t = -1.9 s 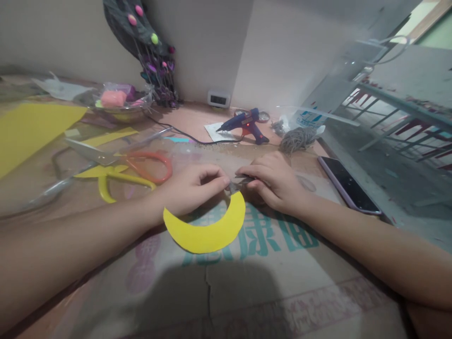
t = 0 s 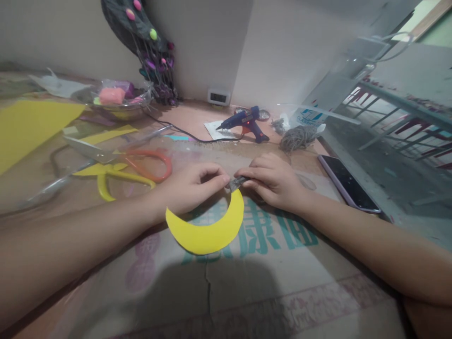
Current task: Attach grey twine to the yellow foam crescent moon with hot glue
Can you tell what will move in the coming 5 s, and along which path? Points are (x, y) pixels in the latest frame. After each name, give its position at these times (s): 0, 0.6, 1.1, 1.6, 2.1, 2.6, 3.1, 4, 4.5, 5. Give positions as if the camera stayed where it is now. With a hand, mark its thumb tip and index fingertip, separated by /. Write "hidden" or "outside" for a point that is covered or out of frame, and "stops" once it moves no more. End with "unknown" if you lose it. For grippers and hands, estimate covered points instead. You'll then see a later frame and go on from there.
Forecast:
yellow foam crescent moon: (209, 240) (213, 235) (217, 237) (221, 230) (262, 167) (258, 165) (261, 167) (260, 134) (250, 138) (257, 150)
small metal thread snips: (239, 181) (251, 150) (245, 159) (243, 162) stops
length of grey twine: (306, 181) (315, 185) (324, 189) (333, 187) (332, 189) (331, 190) (329, 190) (327, 181) (326, 177) (290, 297)
left hand: (231, 180)/(226, 192) (230, 177)/(224, 192) (234, 182)/(227, 195) (231, 173)/(227, 185) (207, 145)/(213, 144) (231, 166)/(225, 182) (231, 168)/(223, 184) (217, 151)/(215, 167) (211, 144)/(214, 162) (217, 154)/(214, 171)
right hand: (244, 184)/(235, 176) (255, 159)/(244, 145) (249, 163)/(238, 148) (261, 155)/(253, 161) (262, 169)/(260, 171) (256, 178)/(251, 181) (259, 185)/(252, 184) (255, 169)/(245, 154) (316, 163)/(316, 170) unknown

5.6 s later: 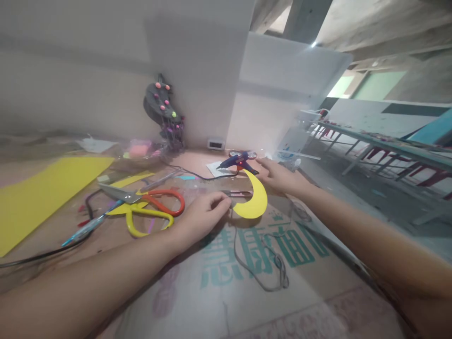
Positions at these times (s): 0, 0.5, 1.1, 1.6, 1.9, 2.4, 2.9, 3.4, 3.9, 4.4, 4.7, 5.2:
yellow foam crescent moon: (258, 201) (257, 201) (250, 194) (251, 185) (248, 186) stops
blue hot glue gun: (238, 161) (243, 157) (283, 187) (269, 206) stops
left hand: (230, 201)/(225, 214) (231, 202)/(228, 215) (225, 193)/(224, 208) stops
right hand: (254, 174)/(253, 159) (242, 169)/(243, 163) (266, 193)/(264, 196) (258, 216)/(257, 210) (259, 213)/(259, 213) (257, 215)/(254, 207) (257, 214)/(254, 209) (257, 214)/(255, 210) (257, 214)/(251, 206) unknown

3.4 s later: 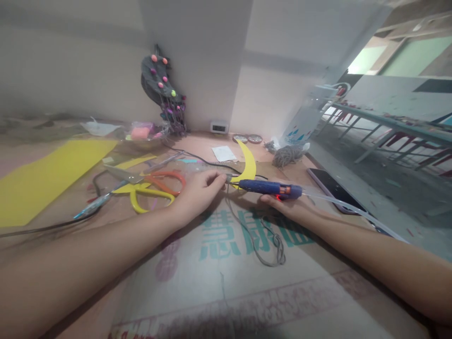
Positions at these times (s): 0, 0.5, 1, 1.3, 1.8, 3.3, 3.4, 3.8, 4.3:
yellow foam crescent moon: (250, 166) (250, 166) (250, 167) (251, 167) (248, 168) (262, 193) stops
blue hot glue gun: (268, 188) (269, 188) (269, 188) (269, 188) (270, 186) (289, 148) (286, 150) (274, 142) (238, 143)
left hand: (225, 176)/(222, 189) (226, 175)/(223, 189) (225, 176)/(223, 190) (226, 176)/(224, 190) (225, 176)/(223, 190) (233, 190)/(229, 201) stops

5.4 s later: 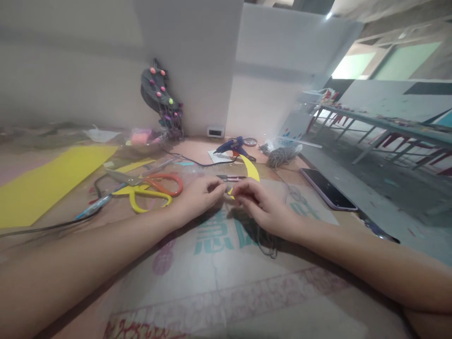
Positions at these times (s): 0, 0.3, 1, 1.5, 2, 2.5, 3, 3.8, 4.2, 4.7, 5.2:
yellow foam crescent moon: (252, 172) (242, 205) (243, 204) (244, 205) (245, 206) (244, 206) (244, 206) (244, 205) (244, 204) (245, 202) (240, 203)
length of grey twine: (267, 246) (269, 232) (267, 231) (268, 231) (268, 227) stops
left hand: (227, 187)/(224, 199) (226, 193)/(223, 205) (229, 192)/(234, 192) (234, 203)/(237, 195) (233, 201)/(237, 198) (234, 201)/(237, 197) (235, 202)/(237, 198) (233, 200)/(236, 198) (232, 200)/(237, 195) (232, 193)/(230, 195) (231, 194)/(228, 197)
right hand: (241, 197)/(234, 198) (239, 191)/(233, 189) (239, 187)/(239, 193) (240, 185)/(240, 191) (240, 196)/(239, 199) (240, 195)/(241, 200) (240, 195)/(239, 199) (240, 190)/(239, 193) (241, 191)/(239, 192) (242, 187)/(241, 188) (240, 193)/(233, 187)

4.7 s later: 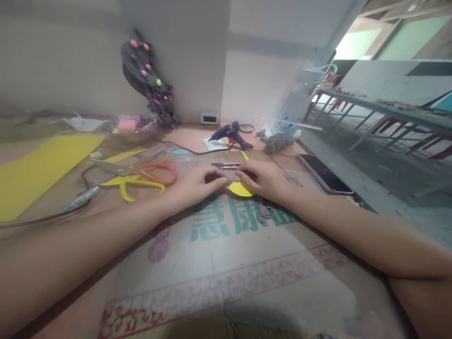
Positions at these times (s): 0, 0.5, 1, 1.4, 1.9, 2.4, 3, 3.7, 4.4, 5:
yellow foam crescent moon: (242, 189) (236, 190) (237, 191) (239, 189) (239, 188) (239, 190) (240, 189) (251, 191) (251, 197) (242, 181)
small metal thread snips: (227, 166) (227, 166) (227, 166) (227, 166) (227, 166) (227, 166) (227, 166) (227, 166) (237, 164) (236, 177)
right hand: (238, 174)/(237, 175) (236, 180)/(228, 175) (237, 180)/(235, 181) (237, 178)/(234, 177) (237, 177)/(234, 176) (237, 178)/(233, 177) (237, 176)/(233, 175) (250, 156)/(242, 149) (243, 163)/(238, 162) (241, 181)/(236, 171)

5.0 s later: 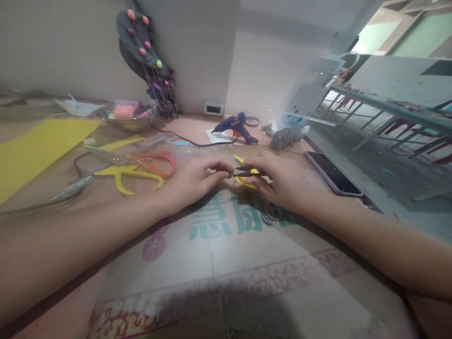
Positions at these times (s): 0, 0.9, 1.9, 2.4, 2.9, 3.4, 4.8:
yellow foam crescent moon: (247, 177) (233, 162) (233, 162) (233, 161) (234, 161) (252, 149) (249, 160)
small metal thread snips: (245, 173) (243, 171) (242, 170) (244, 167) (244, 170) (243, 170) (266, 146)
left hand: (228, 173)/(233, 175) (224, 168)/(230, 169) (227, 170)/(230, 170) (226, 168)/(229, 169) (226, 169)/(230, 169) (229, 174)/(229, 176) (220, 158)/(221, 167)
right hand: (247, 177)/(241, 166) (244, 177)/(242, 167) (243, 175)/(241, 169) (246, 174)/(241, 165) (244, 177)/(241, 167) (242, 177)/(239, 168) (253, 153)/(258, 159)

